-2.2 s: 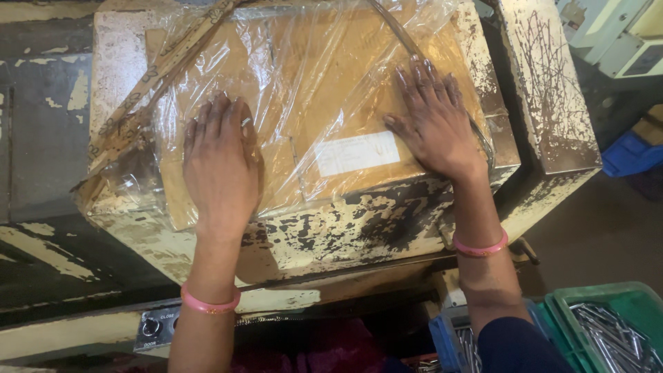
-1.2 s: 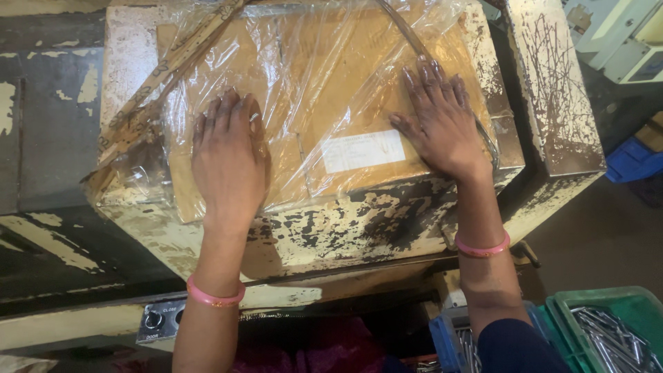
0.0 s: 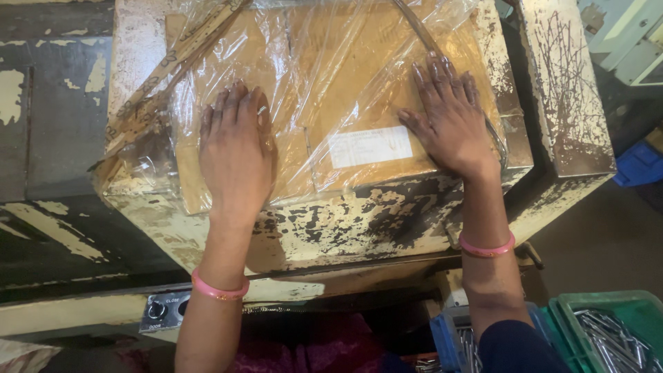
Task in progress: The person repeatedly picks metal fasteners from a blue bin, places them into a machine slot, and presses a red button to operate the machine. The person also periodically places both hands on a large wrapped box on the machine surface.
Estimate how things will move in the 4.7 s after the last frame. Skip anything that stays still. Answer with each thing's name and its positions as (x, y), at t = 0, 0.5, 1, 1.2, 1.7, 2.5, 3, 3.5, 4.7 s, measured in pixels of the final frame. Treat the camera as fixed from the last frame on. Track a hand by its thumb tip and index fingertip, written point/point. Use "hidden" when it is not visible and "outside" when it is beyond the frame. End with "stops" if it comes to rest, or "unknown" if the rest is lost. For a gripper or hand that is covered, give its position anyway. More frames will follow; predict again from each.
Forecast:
sliding machine door with plastic-wrapped cardboard top: (319, 132) (319, 132) (319, 132) (319, 132) (319, 132) (319, 132) (319, 132) (301, 148) (200, 170)
steel rod: (263, 109) (262, 110) (263, 111) (261, 110) (262, 108) hidden hidden (547, 256) (442, 199)
left hand: (261, 124)/(254, 89) (262, 125)/(253, 89) (261, 120)/(253, 89) (261, 120)/(252, 88) (263, 135)/(253, 88) (262, 123)/(258, 91) (419, 210)/(432, 188) (487, 237)/(478, 215) (327, 236)/(329, 245)
right hand: (401, 113)/(420, 63) (401, 111)/(419, 63) (401, 113)/(419, 63) (400, 112)/(419, 63) (402, 111)/(421, 61) (403, 111)/(423, 62) (427, 215)/(436, 186) (520, 251)/(516, 244) (438, 192)/(426, 190)

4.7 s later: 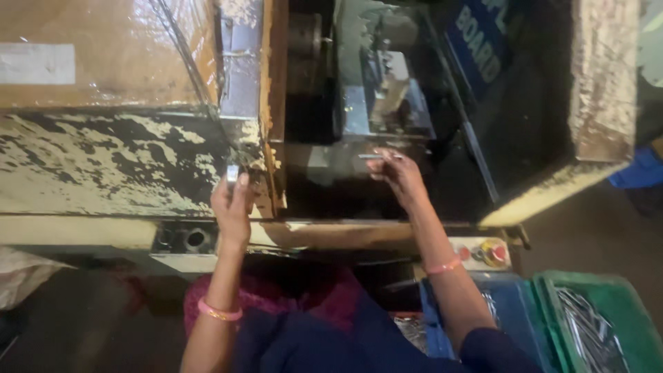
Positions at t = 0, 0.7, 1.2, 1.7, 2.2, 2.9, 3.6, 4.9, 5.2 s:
sliding machine door with plastic-wrapped cardboard top: (88, 83) (96, 61) (92, 47) (118, 64) (118, 64) (118, 64) (67, 88) (265, 100) (301, 162)
steel rod: (379, 156) (341, 43) (335, 39) hidden hidden hidden (328, 40) hidden hidden
steel rod: (327, 39) (330, 59) (331, 69) hidden hidden hidden (334, 111) (474, 194) hidden
black rotary clamp knob: (166, 237) (166, 237) (166, 237) (166, 237) (148, 236) (154, 240) (143, 227) stops
left hand: (245, 177)/(250, 186) (249, 187)/(251, 185) (239, 187)/(237, 176) (217, 188)/(216, 181) (155, 234)/(153, 240) (163, 234)/(149, 238) (243, 208)/(229, 184) (410, 211)/(415, 174) (450, 220)/(452, 207)
right hand: (386, 152)/(377, 150) (331, 35)/(338, 33) (355, 35)/(339, 37) (316, 33)/(311, 44) (315, 33)/(313, 44) (323, 29)/(317, 37) (331, 98)/(325, 94) (462, 197)/(454, 190) (449, 238)/(443, 218)

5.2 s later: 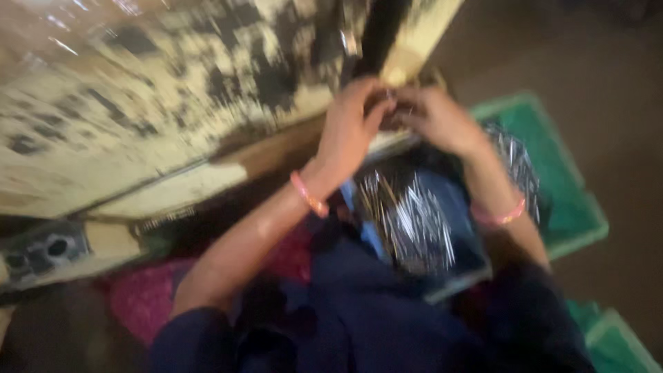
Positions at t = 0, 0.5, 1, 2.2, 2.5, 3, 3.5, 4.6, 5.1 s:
steel rod: hidden hidden hidden (187, 127) outside outside outside outside outside
left hand: (390, 98)/(388, 81) (379, 173)/(384, 166) (368, 178)/(375, 174) (195, 132)/(202, 116) outside outside outside outside outside
right hand: (396, 120)/(383, 100) (498, 129)/(496, 131) (384, 182)/(384, 177) (372, 95)/(359, 84) outside outside outside stops

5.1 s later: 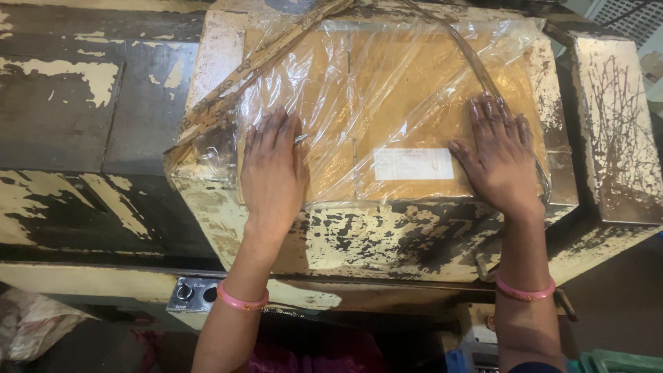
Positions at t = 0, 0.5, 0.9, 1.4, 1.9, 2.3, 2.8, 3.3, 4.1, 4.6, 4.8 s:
steel rod: (300, 139) (299, 139) (299, 139) (300, 138) (300, 139) (300, 139) (298, 140) (298, 139) (297, 140) (302, 145) (341, 163)
left hand: (297, 149)/(291, 115) (298, 147)/(290, 115) (297, 148)/(290, 116) (298, 150)/(290, 115) (298, 149)/(291, 116) (297, 150)/(291, 115) (298, 146)/(290, 114) (297, 146)/(290, 115) (297, 148)/(291, 117) (301, 152)/(296, 122) (337, 172)/(336, 142)

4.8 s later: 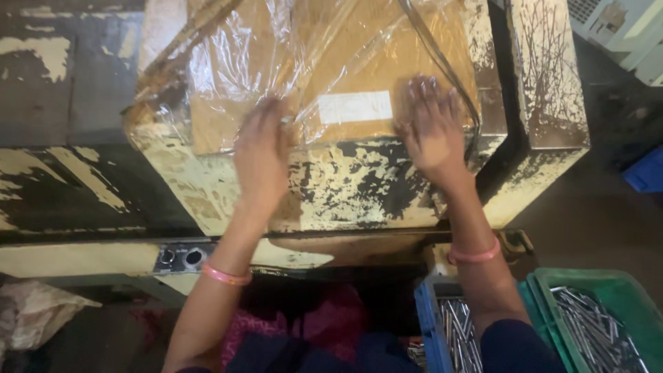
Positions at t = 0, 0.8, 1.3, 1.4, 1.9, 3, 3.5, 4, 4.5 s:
sliding machine door with plastic-wrapped cardboard top: (313, 104) (306, 123) (308, 125) (290, 129) (211, 142) (224, 100) (235, 92) (251, 110) (251, 110)
steel rod: (286, 120) (518, 211) (523, 224) (518, 221) (429, 193) hidden hidden hidden hidden
black rotary clamp knob: (167, 257) (167, 257) (167, 257) (167, 257) (167, 257) (167, 257) (167, 257) (167, 257) (196, 275)
left hand: (284, 129)/(279, 100) (468, 206)/(465, 196) (467, 192)/(466, 203) (447, 194)/(448, 201) (314, 208)/(319, 227) (318, 219)/(318, 230) (313, 218)/(316, 230) (276, 211)/(266, 204) (204, 274)/(200, 278)
right hand: (397, 122)/(411, 87) (521, 212)/(516, 205) (550, 220)/(523, 219) (540, 216)/(517, 216) (444, 191)/(431, 189) (379, 82)/(379, 78) (357, 65)/(348, 69) (366, 82)/(362, 86) (354, 82)/(351, 88)

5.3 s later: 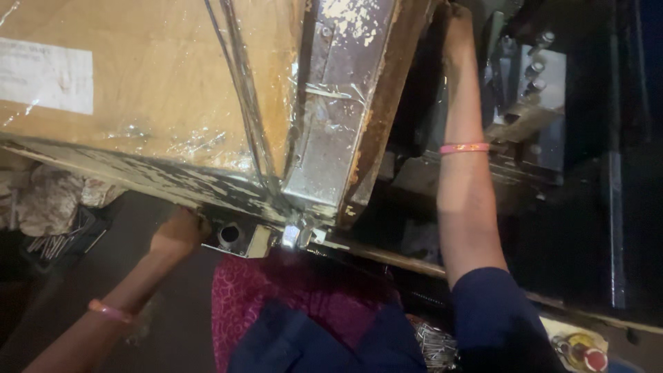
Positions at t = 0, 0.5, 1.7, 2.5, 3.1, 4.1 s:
sliding machine door with plastic-wrapped cardboard top: (140, 98) (140, 98) (330, 117) (340, 190) stops
steel rod: hidden (439, 110) (618, 332) hidden hidden hidden
black rotary clamp knob: (200, 225) (175, 238) stops
left hand: (207, 220)/(192, 218) (284, 248)/(287, 230) (510, 346)/(522, 277) (455, 371)/outside (456, 364)/(469, 357) (355, 270)/(366, 262)
right hand: (442, 1)/(431, 15) (439, 72)/(424, 76) (644, 335)/(649, 304) outside (466, 359)/(470, 354) (510, 317)/(511, 311)

